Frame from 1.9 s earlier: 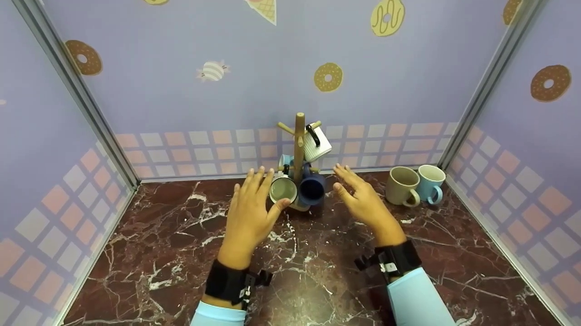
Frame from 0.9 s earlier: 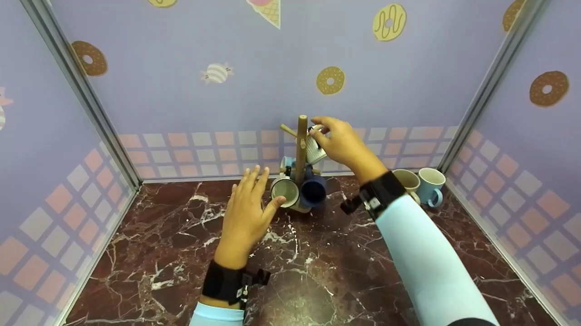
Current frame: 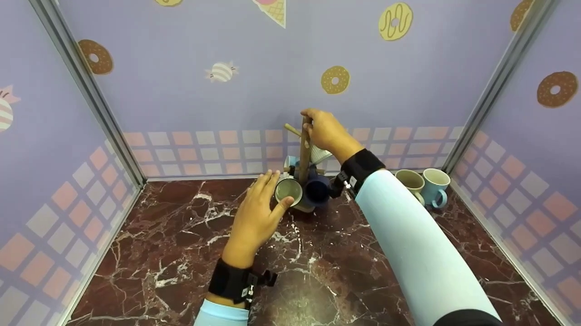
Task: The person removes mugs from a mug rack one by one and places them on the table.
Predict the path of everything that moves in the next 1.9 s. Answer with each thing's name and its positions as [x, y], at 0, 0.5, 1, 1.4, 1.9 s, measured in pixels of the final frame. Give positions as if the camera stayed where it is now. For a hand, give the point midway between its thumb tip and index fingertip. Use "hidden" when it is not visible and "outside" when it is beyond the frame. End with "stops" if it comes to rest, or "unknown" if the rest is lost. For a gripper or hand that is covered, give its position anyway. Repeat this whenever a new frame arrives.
white ribbed mug with black rim: [320, 153] [320, 153] [322, 156] [321, 162] [311, 166]
light blue mug: [291, 163] [291, 163] [297, 162] [321, 181] [316, 191]
dark blue mug: [317, 190] [317, 190] [311, 196] [299, 196] [287, 193]
white mug with black handle: [288, 190] [288, 190] [282, 186] [275, 175] [275, 168]

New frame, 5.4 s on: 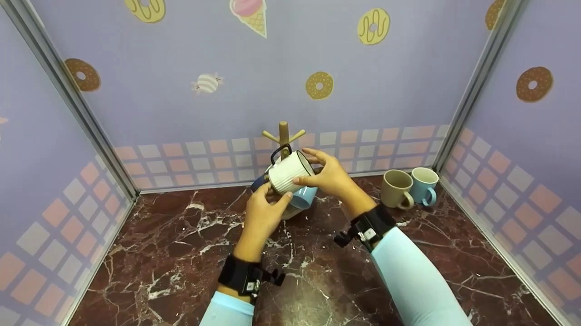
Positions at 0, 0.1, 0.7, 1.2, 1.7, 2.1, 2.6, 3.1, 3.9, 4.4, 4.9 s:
white ribbed mug with black rim: [290, 172] [290, 175] [294, 185] [300, 191] [302, 198] [303, 200] [301, 197] [298, 194] [299, 202] stops
left hand: [281, 185] [281, 186] [280, 194] [284, 198] [287, 199] [292, 201] [292, 198] [292, 195] [290, 200] [288, 195] [286, 190]
right hand: [294, 161] [295, 163] [300, 173] [308, 181] [305, 187] [303, 190] [305, 187] [321, 169] [314, 180] [321, 188] [325, 189]

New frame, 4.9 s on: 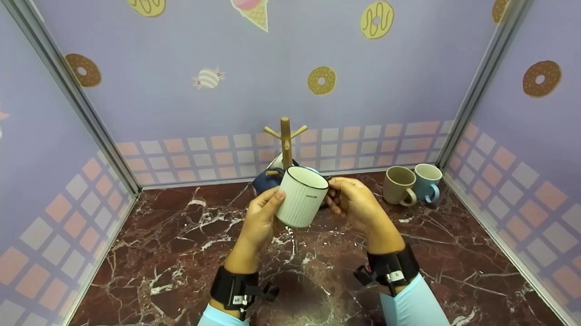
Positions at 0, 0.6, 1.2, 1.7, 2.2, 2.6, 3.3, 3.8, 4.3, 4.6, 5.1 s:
white ribbed mug with black rim: [301, 197] [309, 187] [335, 173] [361, 176] [357, 183] [360, 187] [362, 189] [361, 188] [356, 186] stops
left hand: [287, 186] [288, 186] [308, 202] [325, 219] [328, 225] [329, 226] [333, 232] [331, 230] [320, 218] [307, 207] [278, 190]
right hand: [327, 185] [335, 180] [355, 173] [372, 178] [367, 187] [367, 190] [371, 192] [373, 189] [374, 177] [363, 172] [344, 169]

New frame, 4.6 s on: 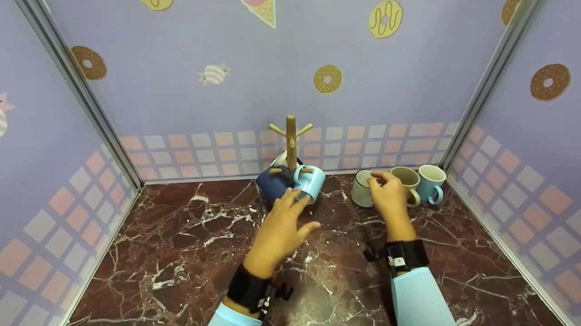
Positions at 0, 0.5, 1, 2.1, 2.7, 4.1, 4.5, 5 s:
light blue mug: [310, 183] [310, 183] [310, 183] [310, 183] [306, 185] [295, 192] stops
dark blue mug: [274, 185] [274, 185] [274, 185] [274, 185] [272, 184] [271, 172] stops
white mug with black handle: [281, 159] [281, 159] [281, 159] [281, 159] [280, 159] [308, 169] stops
left hand: [311, 205] [283, 188] [269, 184] [272, 185] [276, 187] stops
right hand: [368, 172] [349, 168] [327, 169] [289, 118] [283, 116] [286, 118] [285, 118] [302, 135]

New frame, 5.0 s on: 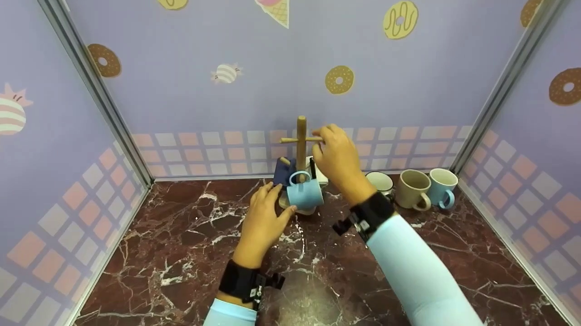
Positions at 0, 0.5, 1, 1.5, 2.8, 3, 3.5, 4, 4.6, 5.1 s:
light blue mug: [305, 194] [305, 194] [304, 194] [304, 194] [316, 201] [315, 202] [312, 206] [307, 203] [270, 187] [208, 178]
left hand: [284, 192] [287, 192] [287, 198] [294, 198] [292, 191] [289, 191] [291, 203] [288, 201] [251, 187] [193, 183]
right hand: [313, 136] [325, 170] [317, 182] [314, 186] [321, 181] [316, 184] [309, 192] [307, 189] [300, 194] [274, 223]

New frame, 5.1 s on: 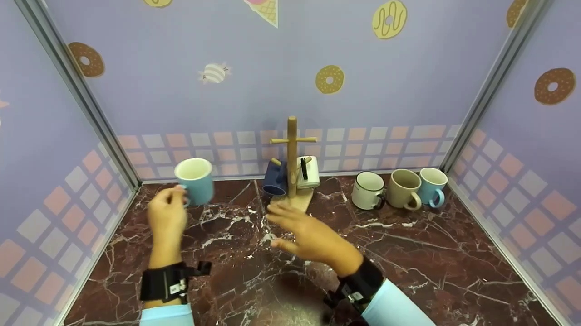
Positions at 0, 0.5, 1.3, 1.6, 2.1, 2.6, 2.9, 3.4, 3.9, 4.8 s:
light blue mug: [195, 181] [161, 199] [158, 209] stops
left hand: [181, 185] [151, 204] [147, 216] [148, 216] [142, 213] [167, 185] [203, 176] [243, 179] [265, 189] [274, 191]
right hand: [265, 225] [246, 257] [238, 272] unknown

